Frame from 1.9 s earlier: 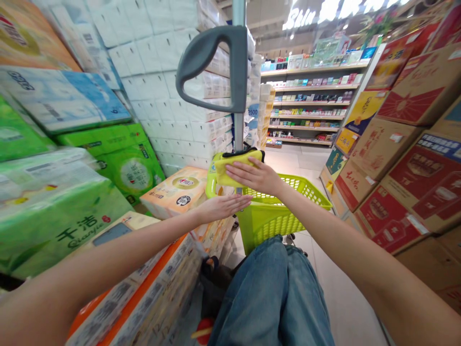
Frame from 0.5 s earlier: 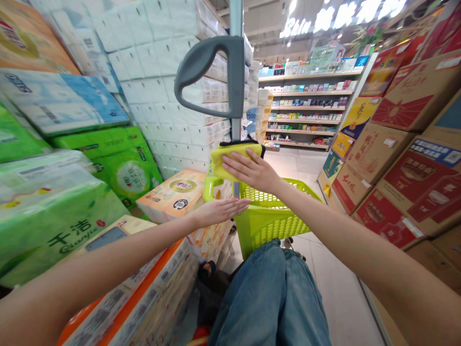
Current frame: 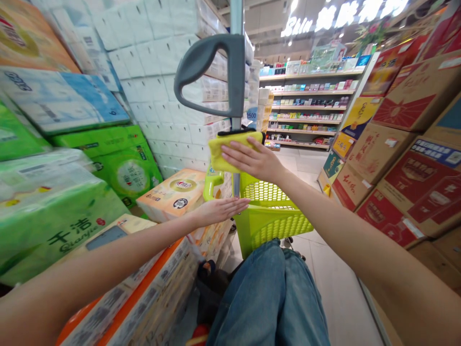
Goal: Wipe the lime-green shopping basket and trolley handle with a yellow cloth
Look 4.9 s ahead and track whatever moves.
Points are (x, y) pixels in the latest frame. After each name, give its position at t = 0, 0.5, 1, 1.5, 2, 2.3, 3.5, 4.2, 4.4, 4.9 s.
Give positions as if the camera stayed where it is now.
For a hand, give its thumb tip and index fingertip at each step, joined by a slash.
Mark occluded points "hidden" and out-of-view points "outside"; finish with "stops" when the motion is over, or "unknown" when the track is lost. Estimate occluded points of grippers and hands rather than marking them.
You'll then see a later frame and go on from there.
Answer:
yellow cloth with black trim: (233, 152) (235, 168) (233, 146) (234, 173) (233, 138) (235, 162) (236, 182) (236, 173) (236, 181) (234, 146)
right hand: (241, 162)/(221, 157) (239, 182)/(222, 177) (240, 159)/(220, 152) (239, 186)/(222, 182) (239, 152)/(218, 146) (239, 175)/(222, 170) (240, 193)/(224, 190) (238, 185)/(222, 181) (240, 191)/(223, 192) (239, 160)/(219, 153)

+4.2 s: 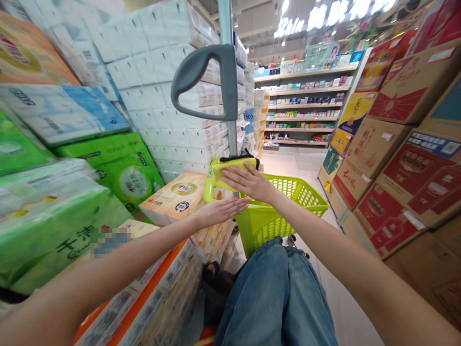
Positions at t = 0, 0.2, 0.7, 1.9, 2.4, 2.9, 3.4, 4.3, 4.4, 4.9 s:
yellow cloth with black trim: (234, 174) (234, 182) (231, 148) (235, 183) (253, 194) (261, 204) (283, 210) (261, 204) (256, 202) (295, 211)
left hand: (230, 210)/(246, 207) (229, 210)/(245, 208) (229, 209)/(246, 206) (228, 210)/(248, 210) (229, 211)/(244, 212) (247, 223)/(248, 203) (247, 220)/(249, 199) (242, 213)/(244, 194) (240, 212)/(243, 194) (237, 211)/(240, 191)
right hand: (237, 185)/(221, 182) (239, 191)/(223, 192) (237, 160)/(216, 155) (239, 194)/(224, 192) (264, 205)/(247, 194) (264, 218)/(251, 198) (284, 220)/(273, 204) (260, 216)/(254, 196) (253, 213)/(248, 194) (294, 222)/(287, 205)

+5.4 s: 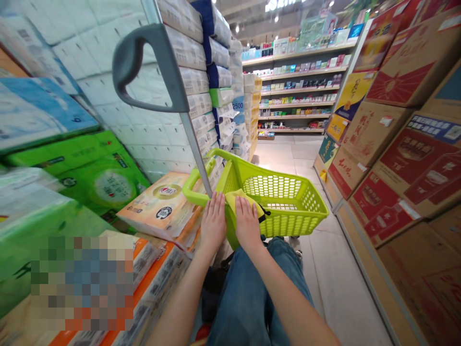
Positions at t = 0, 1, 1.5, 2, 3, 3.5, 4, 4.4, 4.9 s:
yellow cloth with black trim: (243, 204) (258, 207) (281, 209) (278, 204) (272, 212) (277, 211) (248, 206) (280, 211) (243, 205)
right hand: (242, 217)/(235, 198) (258, 218)/(251, 200) (278, 220)/(272, 201) (275, 215)/(270, 198) (264, 220)/(262, 201) (276, 220)/(268, 202) (244, 214)/(240, 196) (279, 222)/(272, 203) (238, 214)/(235, 195)

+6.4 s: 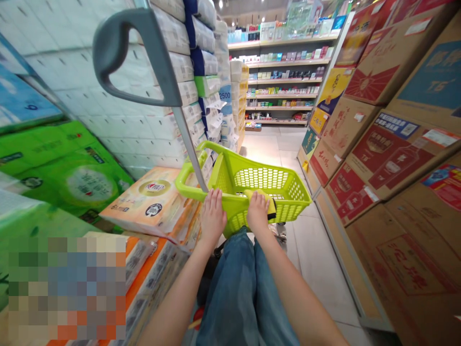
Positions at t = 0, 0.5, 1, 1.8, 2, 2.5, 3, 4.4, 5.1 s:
yellow cloth with black trim: (260, 201) (262, 200) (236, 197) (244, 199) (238, 197) (271, 201) (237, 196) (250, 200) (263, 201)
right hand: (253, 208)/(255, 192) (262, 211)/(258, 193) (232, 208)/(230, 190) (239, 210)/(237, 192) (235, 211)/(230, 191) (269, 212)/(267, 194) (233, 211)/(228, 192) (243, 209)/(243, 193) (261, 213)/(257, 194)

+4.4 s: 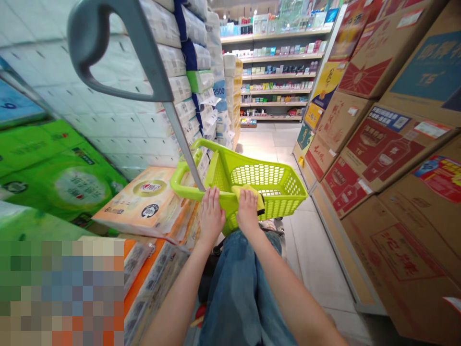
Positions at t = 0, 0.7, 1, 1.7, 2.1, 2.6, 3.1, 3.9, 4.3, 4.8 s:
yellow cloth with black trim: (248, 197) (261, 197) (238, 196) (272, 198) (231, 194) (261, 198) (233, 195) (265, 199) (235, 194) (263, 198)
right hand: (242, 207)/(240, 190) (260, 210)/(255, 191) (234, 209)/(232, 189) (272, 212)/(267, 193) (229, 211)/(225, 189) (261, 211)/(255, 192) (233, 212)/(228, 190) (263, 211)/(260, 191) (233, 209)/(227, 189) (260, 210)/(257, 191)

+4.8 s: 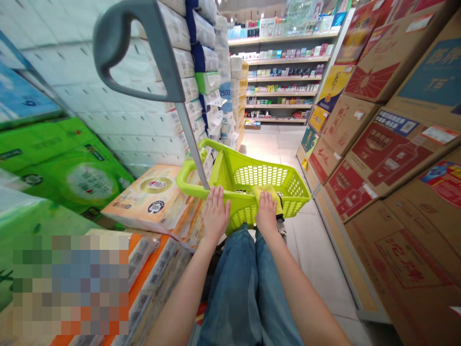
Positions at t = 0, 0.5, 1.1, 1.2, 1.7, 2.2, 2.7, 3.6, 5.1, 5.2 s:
yellow cloth with black trim: (267, 198) (256, 197) (239, 195) (239, 196) (265, 199) (250, 196) (251, 199) (252, 199) (269, 198) (270, 198)
right hand: (263, 210)/(261, 191) (256, 211)/(250, 192) (239, 209)/(235, 190) (237, 210)/(231, 190) (261, 211)/(260, 192) (250, 212)/(244, 191) (248, 211)/(244, 191) (248, 211)/(245, 191) (270, 213)/(263, 194) (270, 213)/(264, 194)

